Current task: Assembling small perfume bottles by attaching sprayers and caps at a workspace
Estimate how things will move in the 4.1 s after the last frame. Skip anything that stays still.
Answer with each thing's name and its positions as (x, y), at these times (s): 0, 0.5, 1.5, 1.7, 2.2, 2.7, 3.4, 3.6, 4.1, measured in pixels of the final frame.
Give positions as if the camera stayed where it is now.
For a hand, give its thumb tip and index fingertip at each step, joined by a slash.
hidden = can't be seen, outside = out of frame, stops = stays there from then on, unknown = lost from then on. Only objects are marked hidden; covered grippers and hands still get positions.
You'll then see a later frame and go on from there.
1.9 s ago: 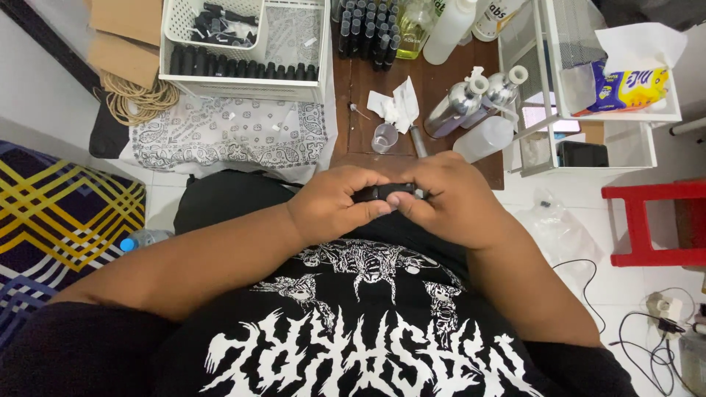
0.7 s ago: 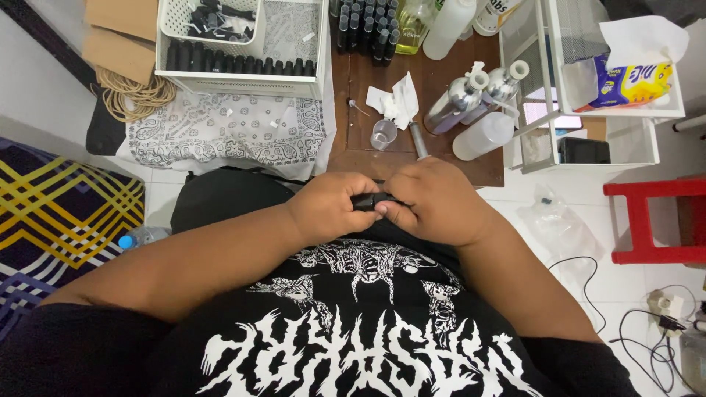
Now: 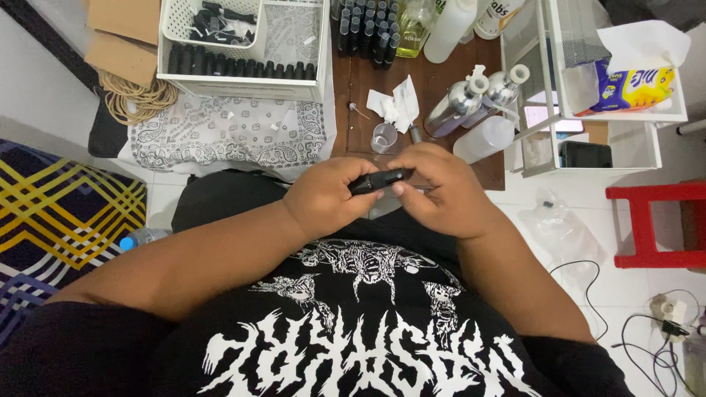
black perfume spray bottle: (373, 182) (369, 187) (367, 186) (369, 189) (464, 139) (478, 140) (488, 111) (504, 101) (504, 93)
left hand: (383, 191)/(381, 179) (381, 196)/(381, 175) (378, 196)/(377, 188) (383, 201)/(379, 193) (369, 208)/(369, 179) (262, 187)/(277, 157) (181, 162)/(199, 133) (164, 152)/(180, 126) (191, 140)/(204, 124)
right hand: (391, 184)/(389, 169) (397, 172)/(405, 187) (395, 184)/(390, 168) (391, 186)/(388, 167) (495, 118)/(474, 123) (520, 105)/(484, 126) (518, 73)/(499, 90) (545, 58)/(515, 81) (543, 58)/(516, 75)

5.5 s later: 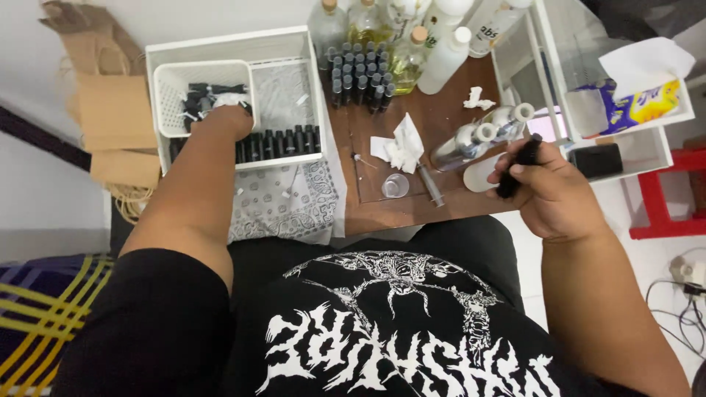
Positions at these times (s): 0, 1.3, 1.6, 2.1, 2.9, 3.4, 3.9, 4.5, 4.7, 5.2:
black perfume spray bottle: (518, 169) (444, 252) (439, 261) (413, 215) (339, 198) (321, 194) (342, 191) (341, 186) (354, 166) (361, 106)
small clear sprayer cap: hidden hidden hidden (390, 198) (309, 175) (298, 168) (324, 158) (340, 174) (346, 155) (358, 99)
left hand: (252, 118)/(241, 121) (454, 252)/(460, 239) (454, 272)/(457, 262) (392, 199)/(386, 176) (321, 186)/(314, 156) (329, 165)/(311, 160) (332, 165)/(319, 153) (340, 178)/(333, 177) (348, 164)/(336, 152) (358, 107)/(354, 96)
right hand: (511, 169)/(513, 153) (448, 212)/(401, 220) (428, 232)/(398, 235) (410, 227)/(406, 208) (451, 211)/(468, 195) (434, 227)/(474, 192) (425, 211)/(491, 191) (431, 212)/(497, 191) (431, 212)/(493, 191) (422, 212)/(490, 192)

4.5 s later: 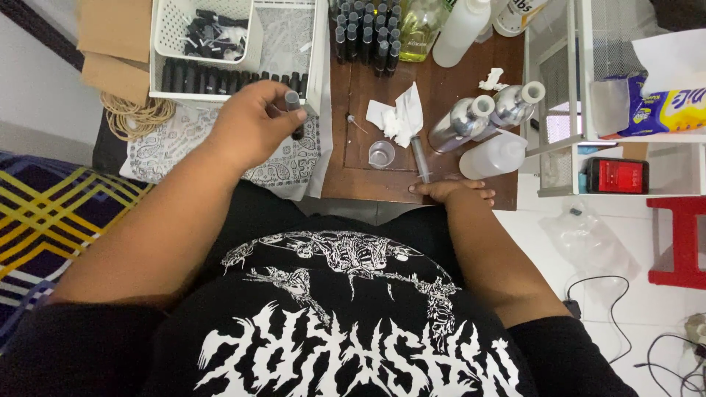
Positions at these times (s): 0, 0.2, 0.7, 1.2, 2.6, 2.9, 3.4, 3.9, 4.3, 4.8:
black perfume spray bottle: (296, 118) (324, 109) (362, 61) (366, 57) stops
small clear sprayer cap: (291, 100) (313, 91) (360, 51) (368, 47) stops
aluminium bottle: (460, 124) (460, 124) (460, 124) (460, 124) (460, 124) (460, 124) (457, 122) (390, 100) (299, 182) (450, 111)
left hand: (303, 114)/(296, 113) (322, 107)/(314, 94) (360, 62)/(360, 52) (367, 59)/(364, 47) (216, 136)/(219, 127) (212, 132)/(215, 122) (201, 140)/(203, 130) (246, 170)/(249, 135) (297, 217)/(294, 158) (288, 198)/(285, 160)
right hand: (413, 188)/(491, 182) (414, 189)/(488, 181) (409, 190)/(487, 186) (409, 190)/(487, 187) (443, 200)/(483, 172) (530, 144)/(539, 149) (465, 114)/(492, 102) (407, 99)/(428, 81) (311, 188)/(323, 172) (456, 106)/(475, 86)

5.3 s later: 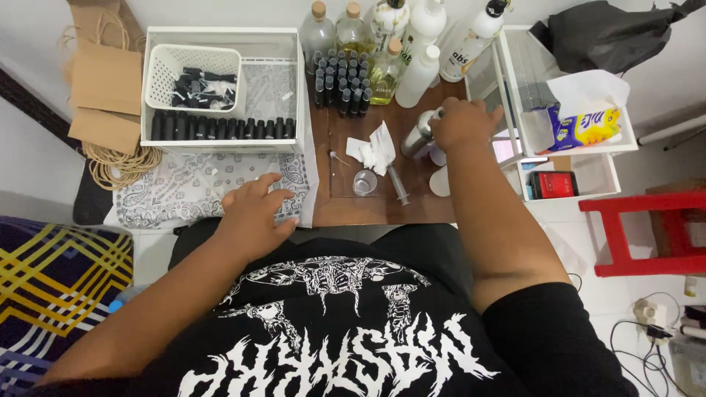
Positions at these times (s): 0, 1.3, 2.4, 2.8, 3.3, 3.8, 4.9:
aluminium bottle: hidden (490, 113) (324, 203) (321, 201) (317, 204) (317, 207) (322, 197)
small white bottle plug: hidden hidden (327, 197) hidden hidden hidden (418, 187)
left hand: (293, 222)/(290, 196) (314, 218)/(310, 181) (331, 223)/(330, 183) (331, 219)/(329, 192) (331, 218)/(328, 186) (327, 214)/(324, 204) (326, 219)/(323, 176)
right hand: (438, 120)/(448, 108) (521, 91)/(538, 80) (319, 205)/(324, 188) (320, 211)/(318, 201) (314, 210)/(319, 188) (318, 204)/(318, 197) (412, 186)/(419, 182)

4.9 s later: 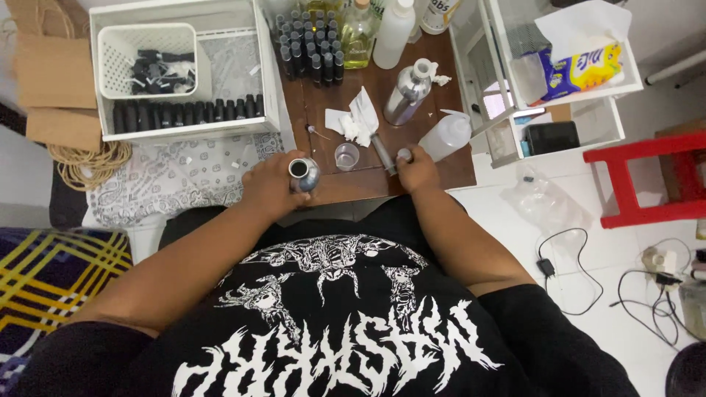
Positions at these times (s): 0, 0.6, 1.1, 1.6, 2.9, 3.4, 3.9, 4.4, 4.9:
aluminium bottle: (303, 176) (300, 172) (299, 170) (303, 173) hidden hidden (310, 159) stops
plastic syringe: (383, 154) (379, 156) (363, 124) (317, 161) (312, 166) (309, 169) (329, 140) (446, 114) (407, 129)
left hand: (308, 199)/(300, 154) (306, 186)/(286, 141) (304, 183)/(285, 140) (318, 189)/(306, 145) (327, 166)/(319, 165) (325, 169)/(318, 161) (329, 173)/(312, 143) (324, 167)/(312, 143) (322, 170)/(311, 147)
right hand: (400, 155)/(407, 150) (377, 173)/(391, 170) (386, 120)/(394, 128) (319, 159)/(337, 164) (301, 169)/(323, 164) (298, 178)/(321, 170) (323, 140)/(316, 135) (523, 96)/(460, 103) (445, 108)/(408, 118)

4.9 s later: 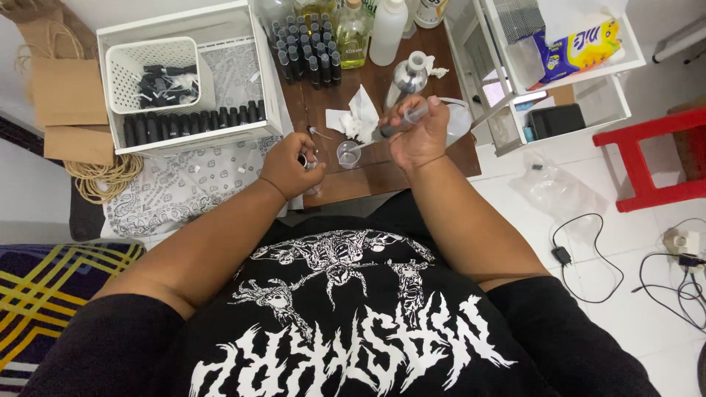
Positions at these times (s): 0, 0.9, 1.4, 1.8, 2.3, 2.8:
plastic syringe: (402, 121) (385, 114) (332, 127) (314, 152) (317, 154) (309, 165)
left hand: (323, 169)/(311, 147) (319, 172)/(298, 135) (320, 172)/(304, 141) (322, 169)/(321, 151) (322, 170)/(318, 159) (325, 170)/(326, 161)
right hand: (438, 98)/(403, 111) (406, 103)/(404, 92) (334, 121)/(340, 103) (305, 149)/(304, 139) (306, 155)/(314, 148) (302, 171)/(307, 158)

